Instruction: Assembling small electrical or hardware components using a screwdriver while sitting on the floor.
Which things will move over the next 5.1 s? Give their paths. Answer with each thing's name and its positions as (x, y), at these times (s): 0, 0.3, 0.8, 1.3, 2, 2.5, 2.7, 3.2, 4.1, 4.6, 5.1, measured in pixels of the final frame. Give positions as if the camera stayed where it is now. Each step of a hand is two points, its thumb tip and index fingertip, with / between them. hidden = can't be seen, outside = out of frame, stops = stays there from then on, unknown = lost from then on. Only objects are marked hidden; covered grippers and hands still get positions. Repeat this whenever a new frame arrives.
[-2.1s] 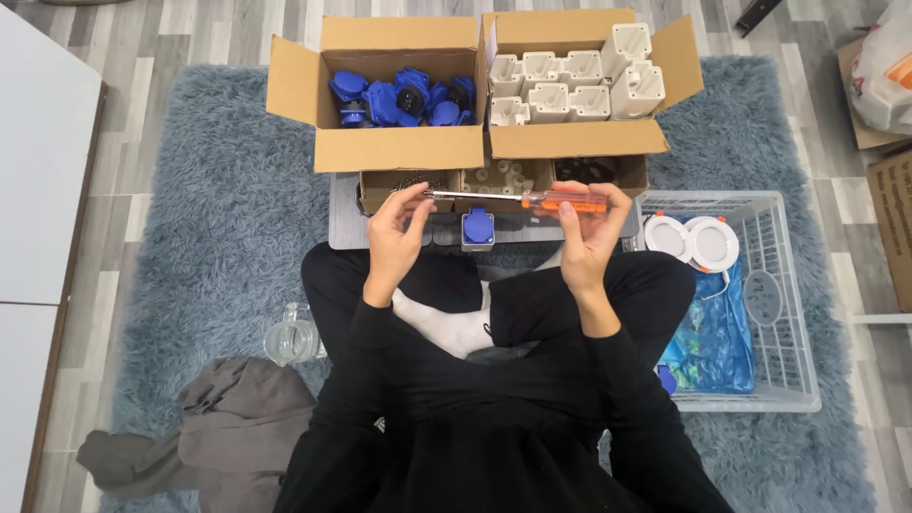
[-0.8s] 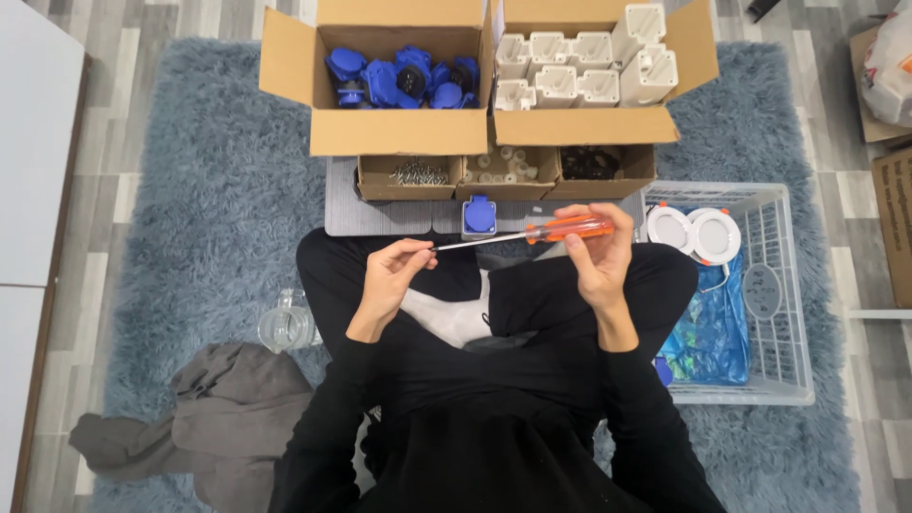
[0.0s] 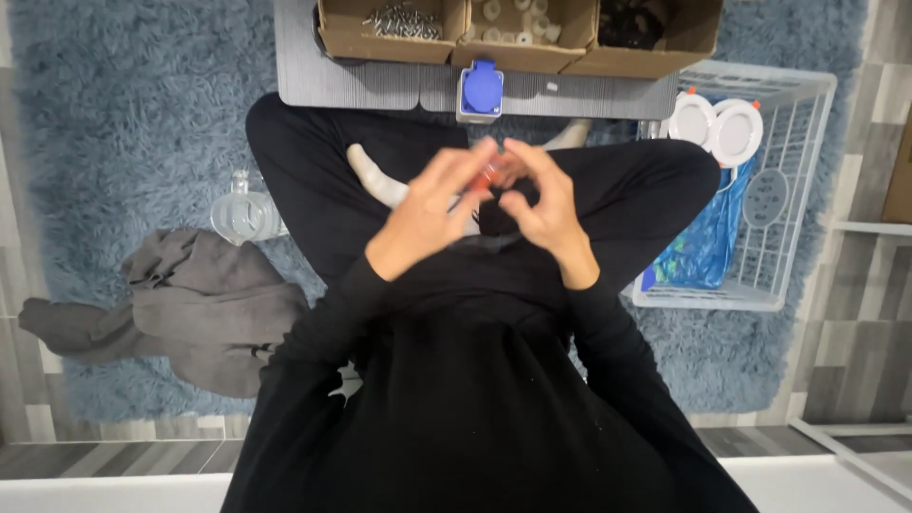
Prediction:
orange-handled screwdriver: (484, 180) (389, 111) (417, 52) (449, 38) (454, 53) (474, 72) (477, 82) (481, 74) (471, 70) (479, 82) (475, 80)
left hand: (489, 188)/(492, 143) (415, 129)/(352, 64) (441, 71)/(388, 0) (469, 61)/outside (487, 74)/(469, 3) (503, 92)/(510, 30) (477, 76)/(513, 38) (477, 71)/(516, 28) (471, 70)/(489, 23) (472, 83)/(510, 41) (488, 98)/(500, 38)
right hand: (497, 196)/(506, 140) (497, 150)/(517, 114) (462, 132)/(487, 88) (463, 123)/(484, 82) (459, 129)/(479, 90) (459, 131)/(478, 94) (459, 132)/(479, 96) (458, 126)/(477, 90) (457, 140)/(476, 101) stops

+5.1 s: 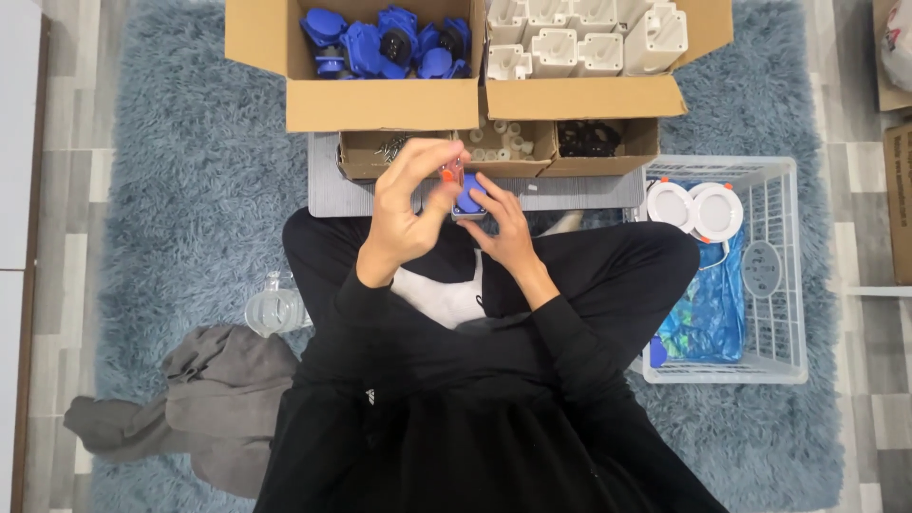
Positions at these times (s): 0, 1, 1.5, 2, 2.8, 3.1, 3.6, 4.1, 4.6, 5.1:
orange-handled screwdriver: (452, 174) (458, 176) (458, 176) (456, 179) (353, 145) (376, 145) (365, 153) (317, 195) (349, 241) (351, 247)
left hand: (463, 186)/(466, 145) (474, 188)/(476, 148) (460, 178)/(478, 145) (462, 188)/(476, 149) (373, 147)/(319, 135) (395, 144)/(358, 135) (390, 146)/(357, 135) (331, 187)/(229, 195) (363, 240)/(258, 227) (366, 245)/(261, 227)
right hand: (457, 218)/(469, 189) (457, 217)/(469, 189) (457, 216)/(469, 188) (457, 216)/(469, 188) (461, 220)/(473, 190) (460, 219)/(472, 189) (458, 214)/(470, 185) (463, 217)/(479, 180) (474, 228)/(475, 209) (489, 222)/(488, 210)

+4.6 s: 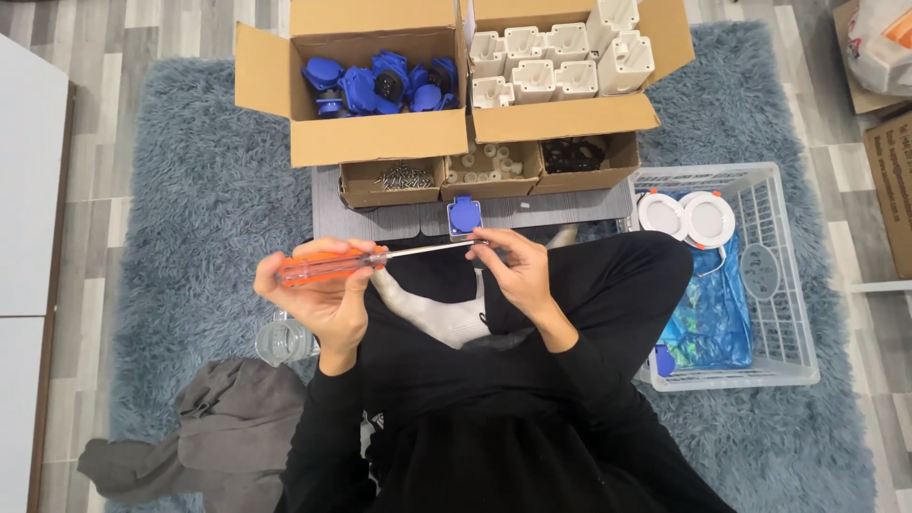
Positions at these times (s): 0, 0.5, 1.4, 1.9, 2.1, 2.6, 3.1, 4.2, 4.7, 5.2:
orange-handled screwdriver: (356, 261) (358, 266) (366, 258) (345, 236) (357, 220) (400, 197) (445, 173) stops
left hand: (369, 260)/(275, 250) (372, 264)/(278, 250) (374, 259)/(286, 245) (364, 230)/(276, 222) (383, 215)/(310, 196) (424, 205)/(377, 173) (469, 182)/(452, 147) (459, 181)/(448, 139) stops
right hand: (473, 248)/(472, 231) (487, 243)/(485, 232) (493, 249)/(500, 244) (478, 242)/(488, 224) (460, 249)/(462, 242) (464, 247)/(466, 246) (462, 244)/(465, 243) stops

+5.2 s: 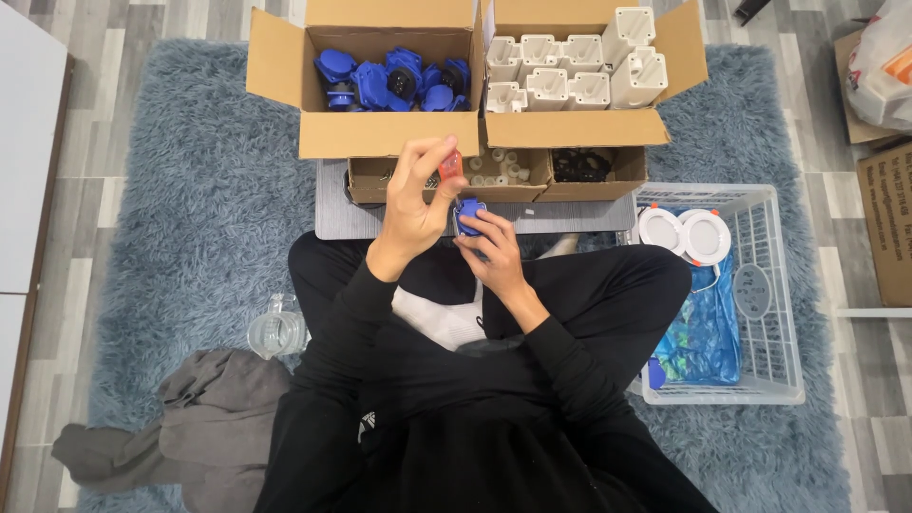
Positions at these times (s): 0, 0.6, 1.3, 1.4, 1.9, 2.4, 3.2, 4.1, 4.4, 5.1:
left hand: (465, 180)/(456, 134) (451, 172)/(460, 130) (469, 179)/(461, 133) (470, 177)/(456, 129) (467, 173)/(454, 129) (467, 174)/(459, 131) (472, 179)/(457, 129) (456, 170)/(459, 131) (476, 173)/(468, 132) (479, 169)/(470, 126)

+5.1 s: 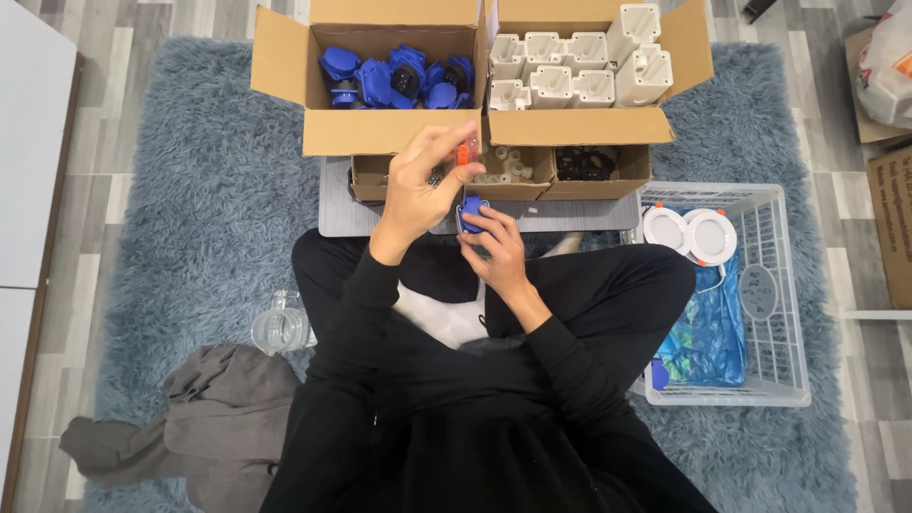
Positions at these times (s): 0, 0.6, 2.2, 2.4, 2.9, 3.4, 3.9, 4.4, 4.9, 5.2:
orange-handled screwdriver: (466, 154) (465, 151) (474, 380) stops
white socket box with blue lid: (473, 215) (472, 215) (480, 215) (480, 215) (477, 217) (472, 278) (486, 297) (482, 300) (480, 291) (475, 294)
left hand: (484, 169)/(475, 126) (477, 160)/(469, 116) (485, 245)/(465, 205) (492, 246)/(468, 205) (493, 236)/(466, 203) (479, 298)/(459, 254) (478, 318)/(476, 275) (478, 320)/(477, 277) (480, 322)/(470, 262) (475, 307)/(474, 273)
right hand: (460, 233)/(464, 236) (461, 232)/(465, 236) outside (768, 498)/(781, 497) (501, 346)/(496, 340) (498, 288)/(493, 259) (482, 317)/(489, 279) (476, 325)/(485, 280) (484, 309)/(495, 263) (484, 310)/(490, 262)

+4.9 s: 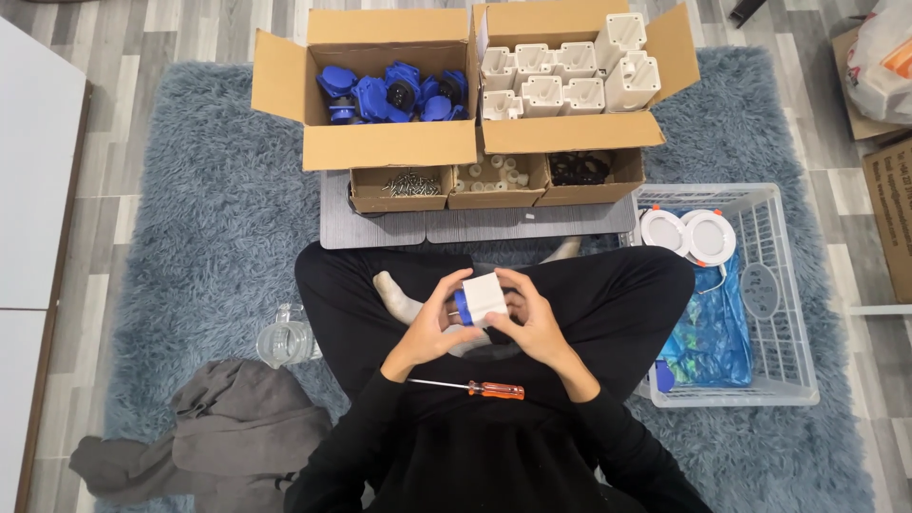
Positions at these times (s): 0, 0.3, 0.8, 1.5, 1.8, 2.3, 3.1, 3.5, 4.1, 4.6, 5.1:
left hand: (482, 330)/(470, 271) (477, 315)/(475, 282) (459, 296)/(472, 283) (472, 308)/(472, 270) (483, 318)/(476, 278) (478, 313)/(478, 285) (475, 309)/(478, 280) (486, 325)/(482, 288) (483, 319)/(477, 281) (469, 298)/(478, 288) (488, 334)/(482, 287)
right hand: (485, 317)/(495, 271) (485, 318)/(490, 270) (480, 329)/(488, 280) (485, 326)/(491, 282) (490, 320)/(497, 273) (485, 333)/(489, 288) (487, 326)/(485, 294) (502, 306)/(492, 276) (490, 319)/(494, 276) (483, 329)/(482, 292) (499, 311)/(493, 282)

